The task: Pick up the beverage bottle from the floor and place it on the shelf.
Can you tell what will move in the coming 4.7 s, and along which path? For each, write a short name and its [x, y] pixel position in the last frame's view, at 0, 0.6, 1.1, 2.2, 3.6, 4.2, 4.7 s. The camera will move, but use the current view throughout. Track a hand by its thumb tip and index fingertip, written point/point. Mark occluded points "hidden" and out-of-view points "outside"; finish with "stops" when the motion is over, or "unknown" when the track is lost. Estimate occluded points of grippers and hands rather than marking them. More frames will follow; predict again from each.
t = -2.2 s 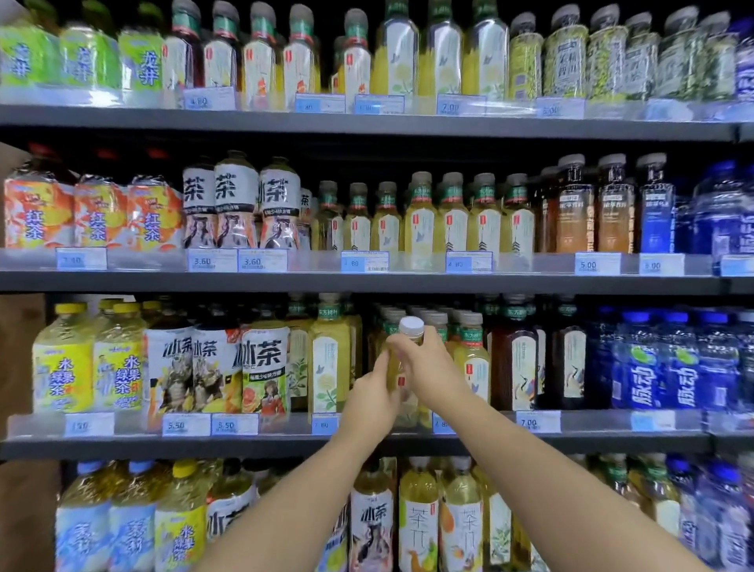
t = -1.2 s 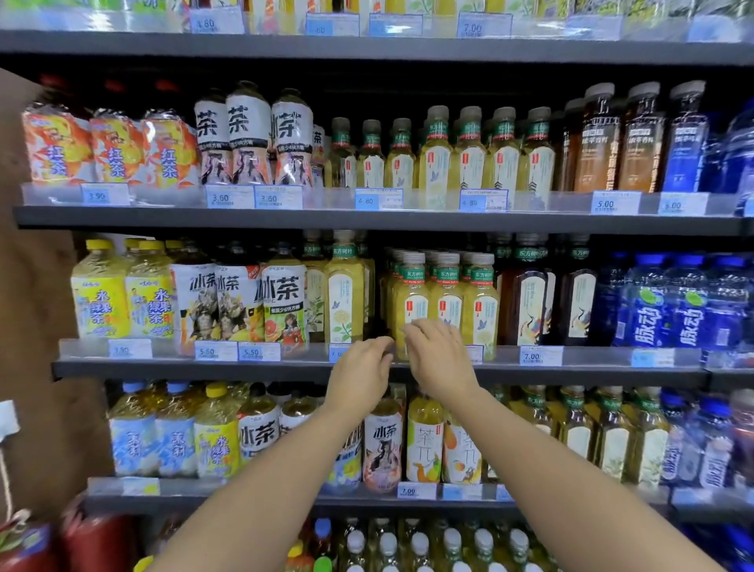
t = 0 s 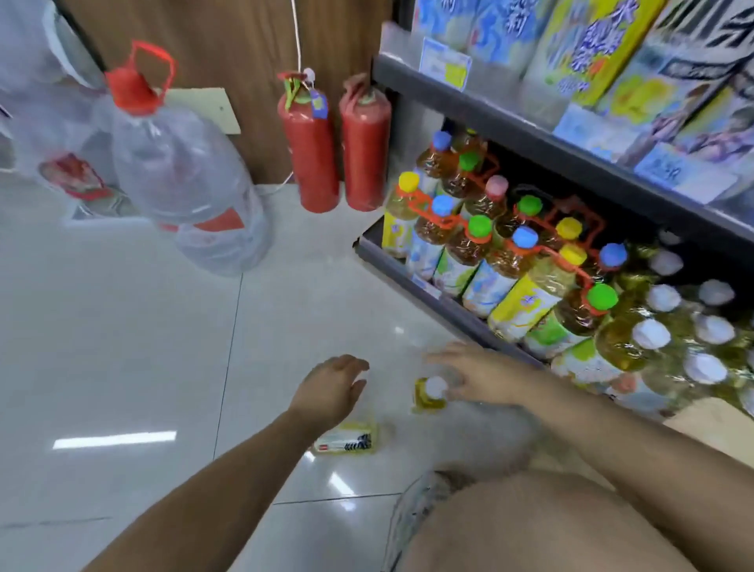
tea bottle with black-patterned white label: [344, 440] [340, 439] [352, 409] hidden hidden hidden hidden
yellow tea bottle with white cap: [430, 393] [421, 389] [433, 362] hidden hidden hidden hidden
left hand: [361, 382]/[364, 368] [296, 430]/[289, 430] [341, 386]/[330, 376] unknown
right hand: [440, 394]/[426, 358] [422, 405]/[421, 381] [437, 371]/[442, 349] unknown

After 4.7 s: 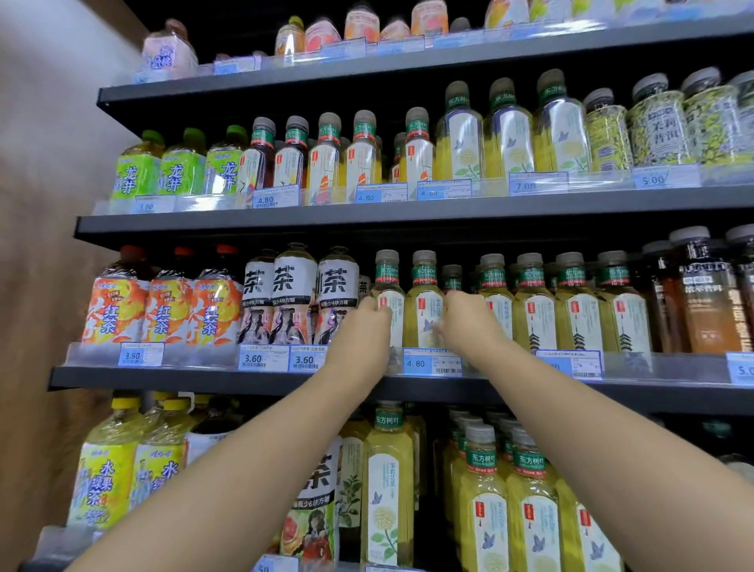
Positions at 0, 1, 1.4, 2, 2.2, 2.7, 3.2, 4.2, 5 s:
left hand: [374, 336]/[378, 322] [409, 339]/[394, 349] [528, 461]/[513, 462] unknown
right hand: [434, 321]/[447, 311] [423, 328]/[430, 348] [577, 431]/[574, 429] unknown

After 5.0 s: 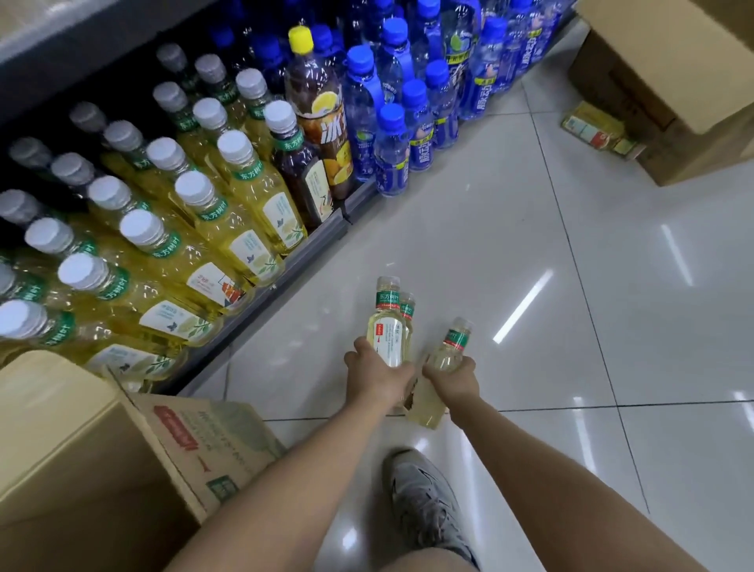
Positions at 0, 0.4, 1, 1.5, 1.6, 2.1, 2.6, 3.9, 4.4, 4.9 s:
tea bottle with black-patterned white label: [386, 336] [380, 272] hidden hidden hidden hidden hidden hidden hidden hidden
tea bottle with black-patterned white label: [438, 377] [551, 328] hidden hidden hidden hidden hidden hidden hidden hidden
left hand: [412, 363]/[371, 346] [423, 330]/[349, 274] unknown
right hand: [423, 365]/[448, 363] [460, 268]/[501, 231] unknown

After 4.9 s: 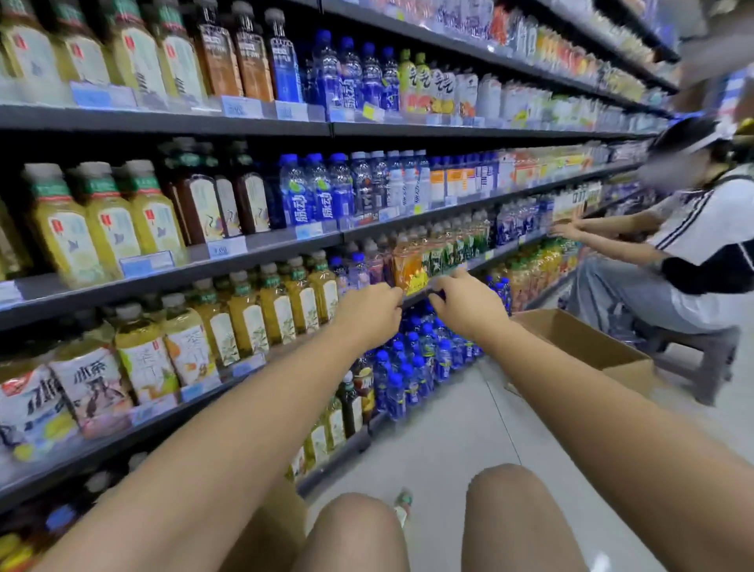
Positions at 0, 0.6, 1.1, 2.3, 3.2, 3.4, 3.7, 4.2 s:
tea bottle with black-patterned white label: [401, 512] [401, 512] hidden hidden [406, 497] [408, 449] [370, 378] [168, 302]
yellow tea bottle with white cap: hidden hidden [526, 380] [499, 427] [475, 456] [469, 423] [425, 355] [274, 277]
left hand: [398, 301]/[396, 301] [484, 377]/[486, 365] [502, 402]/[502, 389] [466, 447]/[462, 448] [409, 491]/[401, 490] [414, 447]/[407, 444] [375, 360]/[366, 356] [198, 245]/[163, 235]
right hand: [431, 291]/[437, 289] [523, 370]/[523, 364] [534, 405]/[540, 394] [510, 450]/[514, 449] [481, 450]/[491, 455] [473, 410]/[485, 417] [416, 326]/[435, 334] [256, 202]/[293, 228]

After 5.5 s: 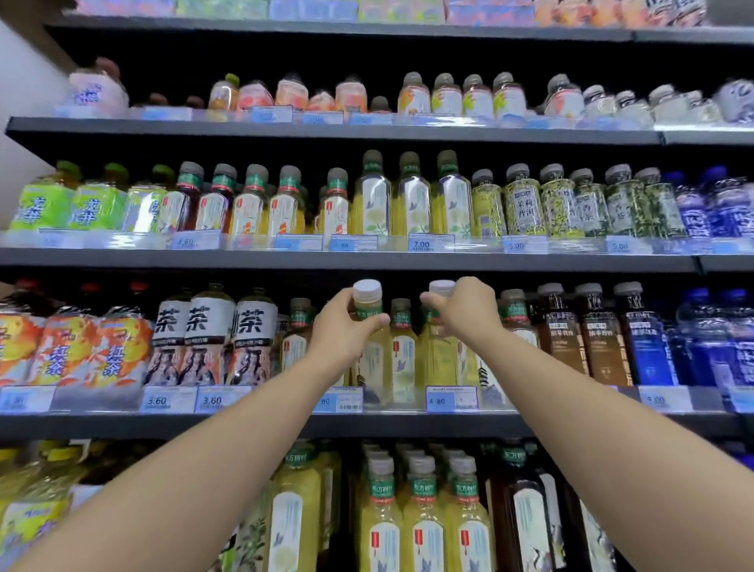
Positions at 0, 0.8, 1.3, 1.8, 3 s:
tea bottle with black-patterned white label: [371, 344] [359, 350] [391, 312] [466, 326] [444, 348]
yellow tea bottle with white cap: [441, 342] [413, 351] [416, 366] [416, 366] [405, 355]
left hand: [388, 313]/[371, 293] [375, 328]/[358, 307] [413, 292]/[392, 265] [410, 345]/[384, 328] [409, 375]/[396, 365]
right hand: [425, 299]/[443, 310] [390, 356]/[437, 327] [391, 347]/[404, 302] [448, 340]/[470, 299] [441, 354]/[443, 323]

